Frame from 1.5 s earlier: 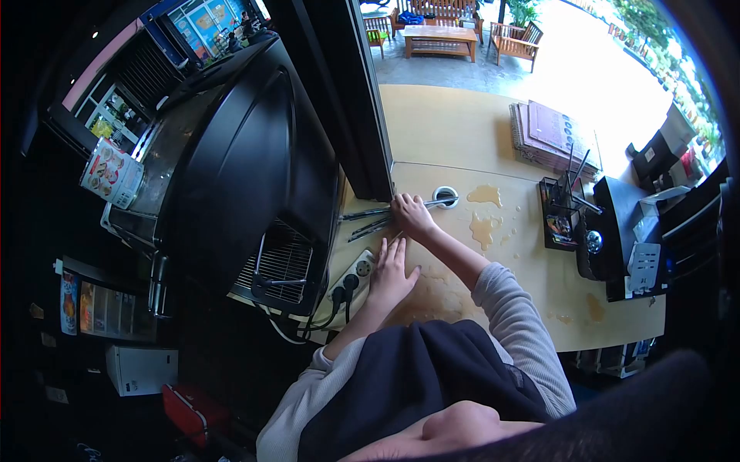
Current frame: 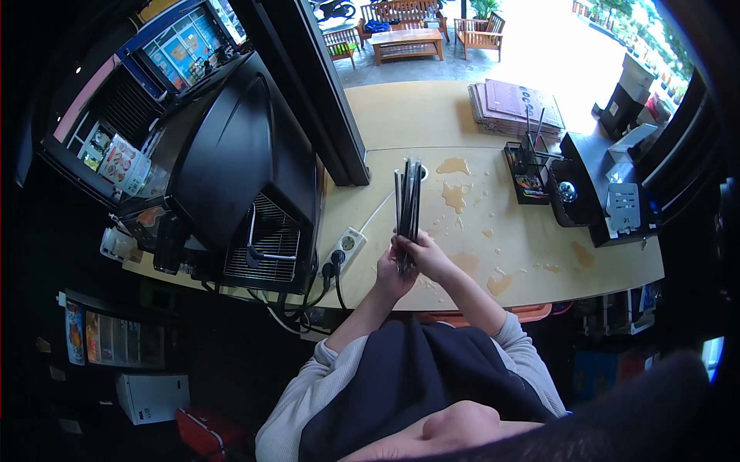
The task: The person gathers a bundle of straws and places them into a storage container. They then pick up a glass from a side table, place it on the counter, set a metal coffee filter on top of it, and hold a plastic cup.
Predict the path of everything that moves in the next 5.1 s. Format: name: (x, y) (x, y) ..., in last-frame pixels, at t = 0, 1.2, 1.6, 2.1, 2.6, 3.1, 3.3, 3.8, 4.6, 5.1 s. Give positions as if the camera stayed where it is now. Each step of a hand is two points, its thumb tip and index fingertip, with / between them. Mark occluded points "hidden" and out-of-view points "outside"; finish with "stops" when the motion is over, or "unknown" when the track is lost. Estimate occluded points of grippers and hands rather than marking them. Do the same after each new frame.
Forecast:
bundle of black wrapped straws: (408, 215) (370, 317) (322, 395) (272, 451) (224, 425) (188, 382) (181, 374) (151, 354) (142, 311) (141, 264)
left hand: (389, 240)/(403, 239) (383, 313)/(403, 310) (330, 398)/(352, 387) (278, 451)/(292, 441) (228, 424)/(241, 416) (189, 377)/(199, 369) (180, 368)/(190, 361) (150, 350)/(158, 345) (141, 310)/(151, 307) (140, 263)/(148, 263)
right hand: (398, 235)/(395, 234) (375, 341)/(366, 351) (333, 417)/(330, 428) outside (241, 440)/(254, 442) (197, 392)/(206, 393) (189, 382)/(196, 383) (159, 363)/(164, 364) (146, 322)/(148, 326) (143, 277)/(143, 280)

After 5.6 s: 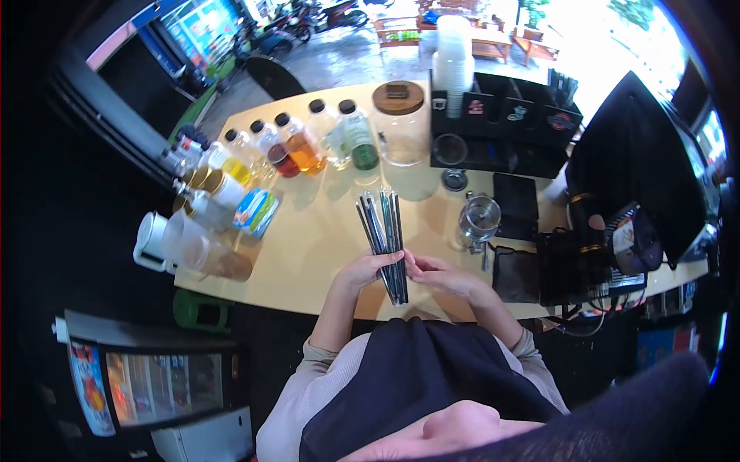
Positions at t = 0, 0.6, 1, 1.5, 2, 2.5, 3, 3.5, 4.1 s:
bundle of black wrapped straws: (387, 246) (457, 233) (513, 170) (587, 83) (563, 85) (562, 84) (557, 81) (557, 79) (561, 90)
left hand: (401, 250)/(412, 256) (469, 252)/(463, 259) (485, 228)/(480, 237) (465, 215)/(466, 232) (443, 207)/(452, 230) (443, 214)/(448, 234) (436, 214)/(441, 233) (432, 215)/(439, 235) (412, 241)/(411, 227)
right hand: (412, 272)/(400, 258) (447, 224)/(440, 225) (502, 156)/(496, 168) (592, 69)/(592, 76) (563, 82)/(569, 96) (555, 85)/(575, 84) (569, 73)/(573, 69) (554, 73)/(570, 67) (433, 180)/(447, 129)

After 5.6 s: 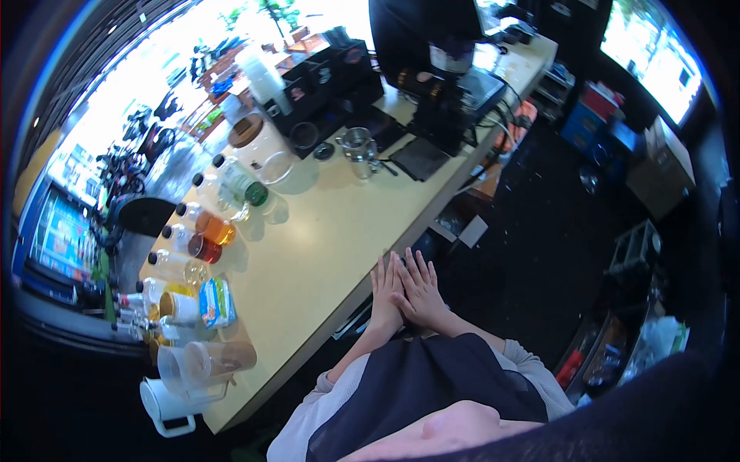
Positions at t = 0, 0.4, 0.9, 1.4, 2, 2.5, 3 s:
left hand: (412, 288)/(400, 256) (483, 305)/(486, 270) (577, 384)/(594, 360) (596, 423)/(618, 407) (629, 419)/(641, 415) (609, 442)/(617, 443) (598, 456)/(607, 458)
right hand: (392, 291)/(400, 256) (468, 306)/(491, 274) (580, 385)/(599, 366) (608, 416)/(620, 407) (636, 414)/(641, 419) (615, 440)/(616, 447) outside

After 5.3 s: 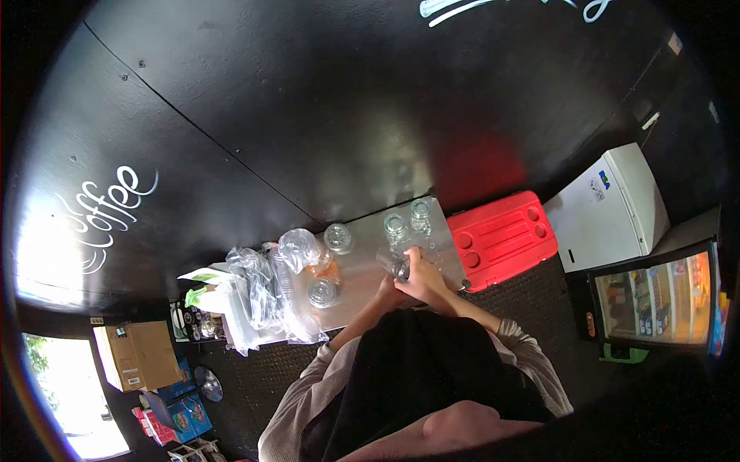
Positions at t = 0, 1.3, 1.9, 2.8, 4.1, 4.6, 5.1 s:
clear glass mug: (399, 266) (384, 287) (401, 357) outside outside outside outside
left hand: (406, 269)/(411, 259) (360, 275)/(368, 295) (385, 342)/(379, 352) outside/(505, 459) outside outside outside
right hand: (397, 276)/(410, 248) (376, 308)/(388, 275) (387, 371)/(411, 351) outside outside outside outside

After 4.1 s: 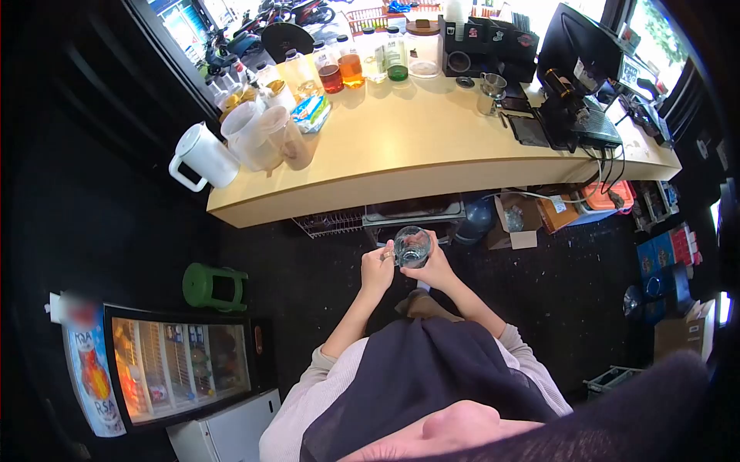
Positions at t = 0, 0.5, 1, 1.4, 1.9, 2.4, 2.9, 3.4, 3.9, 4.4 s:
clear glass mug: (412, 247) (416, 142) (419, 107) (416, 103) (419, 92) stops
metal coffee filter: (493, 85) (493, 85) (493, 85) (493, 85) (493, 85) (493, 86) (479, 89) (452, 96) (452, 91) (443, 68)
small steel pitcher: (488, 104) (488, 104) (488, 104) (488, 104) (488, 104) (487, 101) (474, 101) (450, 104) (450, 96) (447, 69)
left hand: (390, 239)/(391, 257) (398, 138)/(403, 152) (404, 105)/(406, 119) (402, 100)/(407, 111) (411, 103)/(400, 94) (418, 75)/(411, 70) (416, 76)/(410, 75) (415, 84)/(406, 83) (401, 85)/(404, 87) (396, 80)/(401, 82)
right hand: (404, 268)/(416, 230) (411, 156)/(420, 130) (415, 117)/(421, 99) (414, 113)/(420, 97) (448, 104)/(447, 85) (479, 88)/(503, 79) (469, 94)/(488, 78) (445, 101)/(461, 81) (445, 94)/(460, 80) (439, 71)/(450, 56)

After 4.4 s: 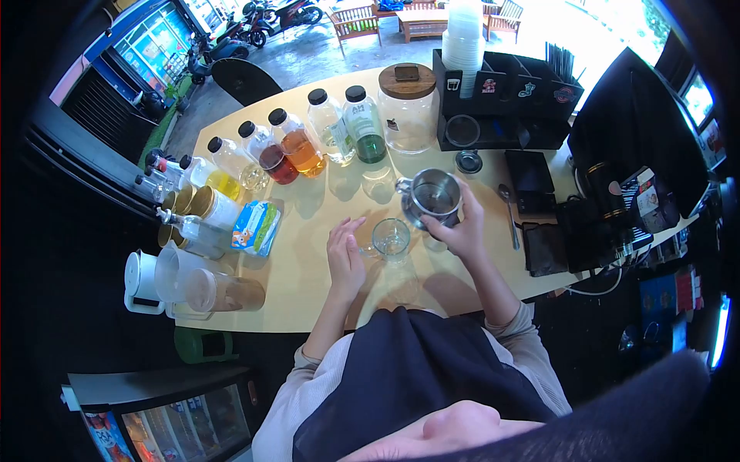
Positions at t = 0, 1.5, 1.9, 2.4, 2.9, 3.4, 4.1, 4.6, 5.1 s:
clear glass mug: (391, 238) (378, 256) (376, 262) (376, 266) (376, 266) (364, 264) (362, 276) (360, 276) (355, 275)
metal coffee filter: (434, 196) (387, 235) (383, 242) (384, 247) (382, 247) hidden hidden (368, 253) (368, 253)
left hand: (351, 231)/(363, 217) (359, 230)/(372, 218) (353, 239)/(368, 228) (355, 242)/(371, 230) (352, 244)/(369, 236) (342, 239)/(359, 231) (337, 251)/(355, 244) (341, 251)/(354, 241) (343, 253)/(347, 231)
right hand: (424, 215)/(447, 175) (388, 257)/(391, 211) (385, 263)/(386, 216) (380, 273)/(387, 220) (378, 269)/(386, 221) unknown

